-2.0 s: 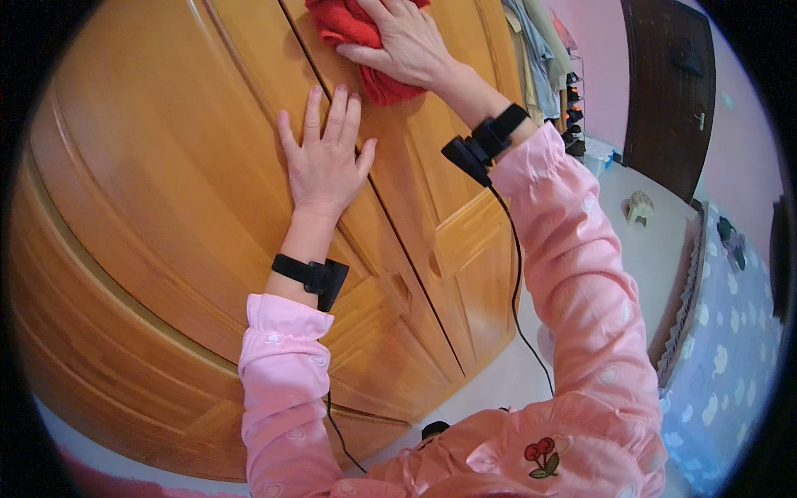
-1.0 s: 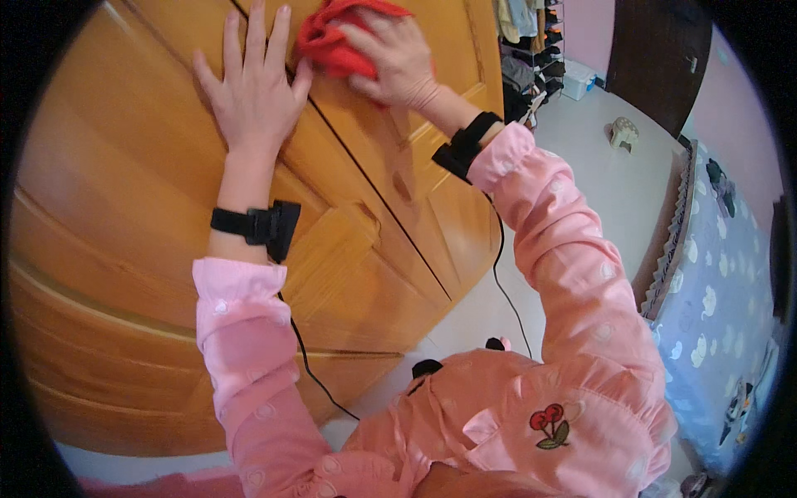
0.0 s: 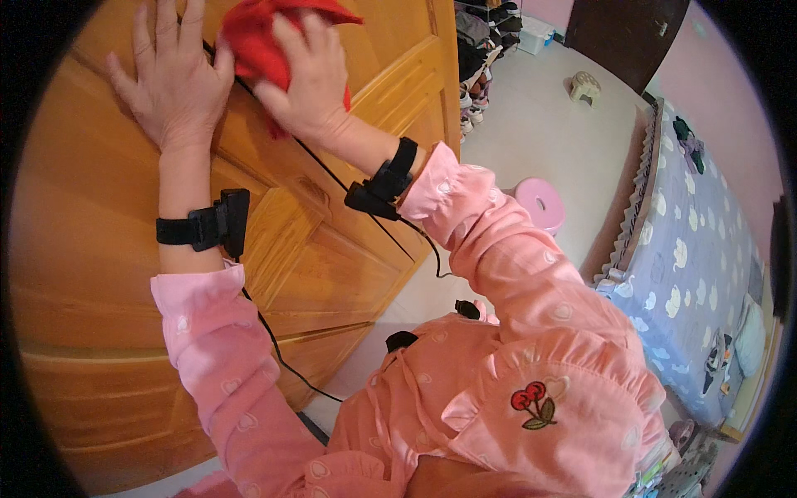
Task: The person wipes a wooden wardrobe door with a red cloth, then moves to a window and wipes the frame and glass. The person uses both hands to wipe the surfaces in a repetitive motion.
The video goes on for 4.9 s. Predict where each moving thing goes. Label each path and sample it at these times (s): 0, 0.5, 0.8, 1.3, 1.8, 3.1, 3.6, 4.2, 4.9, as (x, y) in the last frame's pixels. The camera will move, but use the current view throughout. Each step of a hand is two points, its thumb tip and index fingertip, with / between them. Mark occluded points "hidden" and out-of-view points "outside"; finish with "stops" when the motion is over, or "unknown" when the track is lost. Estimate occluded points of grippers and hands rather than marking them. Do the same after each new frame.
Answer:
red cloth: (280, 47) (295, 41) (294, 80) (297, 56) (297, 19) hidden hidden hidden hidden
left hand: (203, 37)/outside (212, 31)/outside (218, 27)/outside (232, 24)/outside (231, 29)/outside (232, 38)/outside (229, 37)/outside (238, 33)/outside (224, 58)/(207, 29)
right hand: (258, 92)/(270, 29) (270, 85)/(285, 25) (272, 131)/(260, 80) (301, 101)/(270, 65) (301, 59)/(269, 19) unknown

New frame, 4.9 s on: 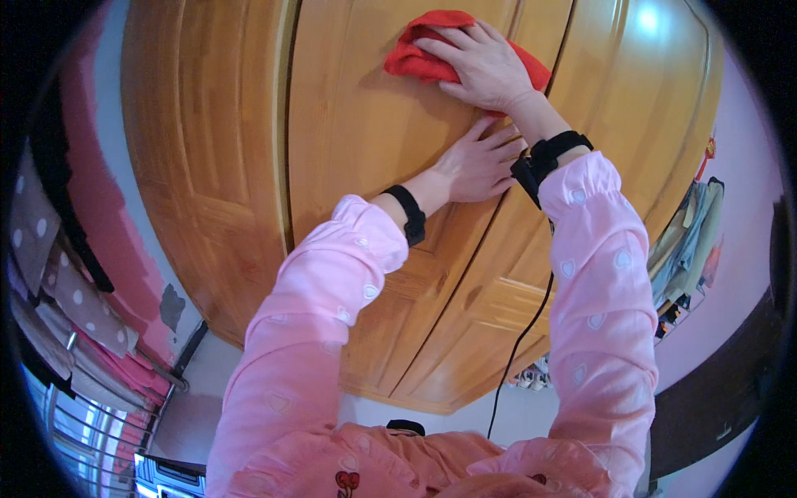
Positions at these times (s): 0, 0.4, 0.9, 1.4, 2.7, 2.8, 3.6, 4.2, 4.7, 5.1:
red cloth: (458, 55) (443, 17) (369, 27) (334, 29) outside outside (270, 25) (299, 10) (276, 29) (275, 49)
left hand: (507, 181)/(520, 158) (403, 126)/(416, 92) (393, 120)/(399, 81) (392, 124)/(401, 88) (304, 97)/(300, 69) (304, 97)/(300, 69) (304, 100)/(297, 72) (295, 100)/(294, 73) (293, 104)/(294, 79) (294, 105)/(295, 83)
right hand: (442, 74)/(418, 36) (417, 30)/outside (349, 42)/(335, 5) (320, 52)/(299, 23) outside outside (264, 45)/(244, 22) (270, 20)/outside (268, 47)/(249, 19) (270, 72)/(248, 42)

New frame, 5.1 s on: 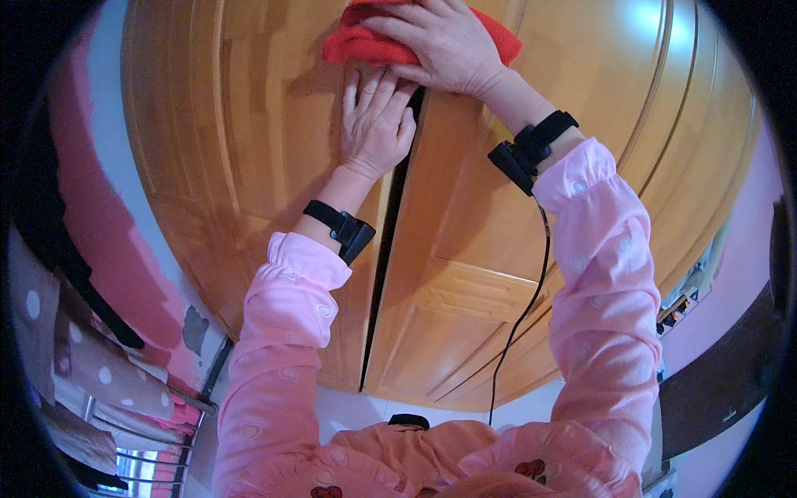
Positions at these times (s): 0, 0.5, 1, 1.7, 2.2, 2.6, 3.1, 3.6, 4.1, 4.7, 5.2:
red cloth: (411, 34) (433, 25) (414, 80) (402, 139) (393, 161) (393, 178) (394, 187) (383, 186) (360, 213) (408, 244) (488, 157)
left hand: (408, 110)/(413, 81) (410, 111)/(412, 81) (399, 179)/(402, 147) (400, 211)/(400, 193) (388, 241)/(388, 228) (387, 214)/(366, 181) (422, 204)/(372, 162) (413, 197)/(382, 167) (383, 210)/(346, 195) (432, 251)/(407, 228) (503, 183)/(496, 138)
right hand: (394, 62)/(371, 13) (403, 35)/outside (393, 111)/(374, 63) (384, 167)/(365, 130) (381, 199)/(361, 164) (381, 215)/(358, 183) (448, 241)/(440, 205) (469, 234)/(471, 205) (465, 235)/(464, 207) (466, 239)/(463, 218) (498, 260)/(502, 236)

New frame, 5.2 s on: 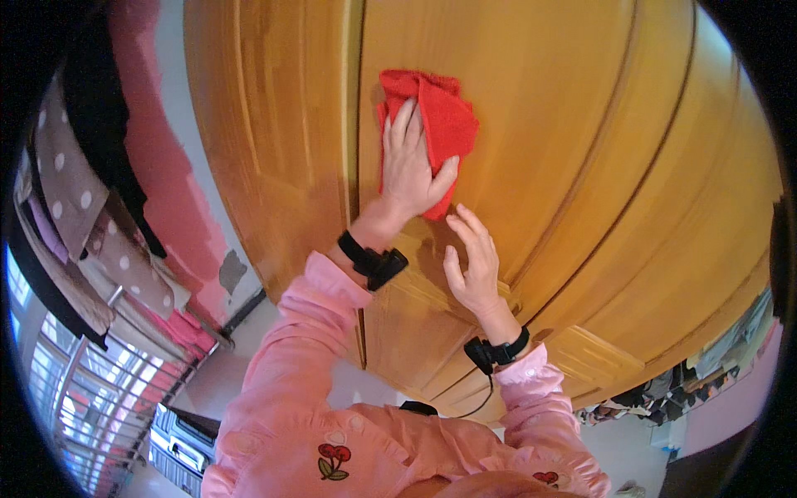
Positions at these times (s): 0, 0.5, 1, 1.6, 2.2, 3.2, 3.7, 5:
red cloth: (432, 129) (527, 7) (585, 122) (592, 230) (594, 243) (562, 224) (563, 197) (568, 241)
left hand: (457, 160)/(439, 110) (558, 23)/outside (623, 144)/(655, 90) (589, 264)/(620, 244) (592, 272)/(623, 254) (548, 249)/(580, 235) (568, 216)/(604, 199) (567, 272)/(603, 268)
right hand: (450, 246)/(449, 218) (542, 235)/(549, 199) (610, 272)/(637, 242) (564, 290)/(595, 273) (563, 291)/(586, 273) stops

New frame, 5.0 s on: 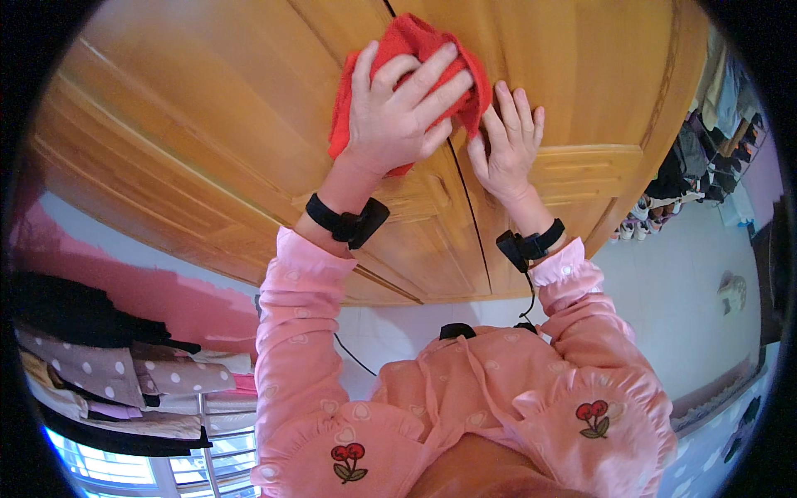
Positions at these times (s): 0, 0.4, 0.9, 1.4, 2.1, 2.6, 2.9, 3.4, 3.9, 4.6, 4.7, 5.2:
red cloth: (408, 87) (440, 90) (447, 98) (448, 112) (508, 117) (591, 139) (505, 151) (570, 156) (587, 159) (560, 206) (554, 200) (545, 118)
left hand: (445, 111)/(469, 79) (471, 112)/(491, 76) (473, 118)/(482, 66) (443, 121)/(438, 47) (470, 113)/(478, 74) (469, 110)/(480, 75) (469, 109)/(481, 75) (467, 105)/(478, 72) (471, 106)/(484, 67) (480, 104)/(492, 64) (482, 102)/(498, 66) (489, 107)/(503, 70)
right hand: (474, 129)/(476, 97) (484, 142)/(480, 114) (510, 125)/(518, 92) (449, 173)/(472, 98) (518, 161)/(516, 125) (564, 161)/(594, 137) (508, 195)/(507, 164) (543, 177)/(569, 152) (563, 165)/(599, 150) (554, 197)/(590, 195) (546, 195)/(583, 188) (525, 141)/(546, 103)

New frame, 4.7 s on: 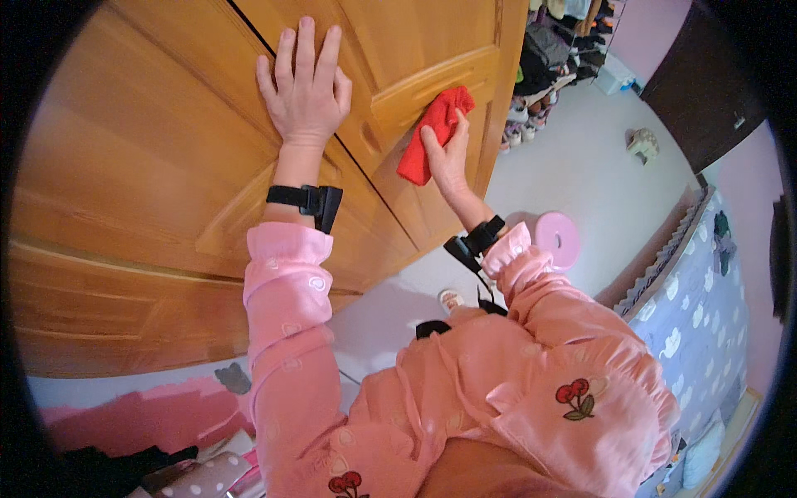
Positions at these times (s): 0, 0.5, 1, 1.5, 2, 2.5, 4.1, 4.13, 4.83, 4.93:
red cloth: (435, 131) (396, 55) outside (253, 15) (239, 14) (248, 88) (218, 167) (224, 165) (233, 176) (231, 179)
left hand: (332, 66)/(337, 27) (340, 69)/(342, 29) (346, 68)/(337, 28) (343, 66)/(331, 31) (353, 66)/(337, 30) (315, 140)/(303, 127) (249, 175)/(208, 186) (255, 178)/(215, 183) (267, 184)/(228, 195) (261, 192)/(223, 199)
right hand: (425, 129)/(457, 108) (385, 85)/(393, 41) (298, 3)/outside (293, 22)/(243, 20) (275, 25)/(226, 25) (290, 102)/(249, 107) (259, 111)/(218, 96) (259, 111)/(217, 97) (261, 111)/(221, 107) (261, 110)/(222, 106)

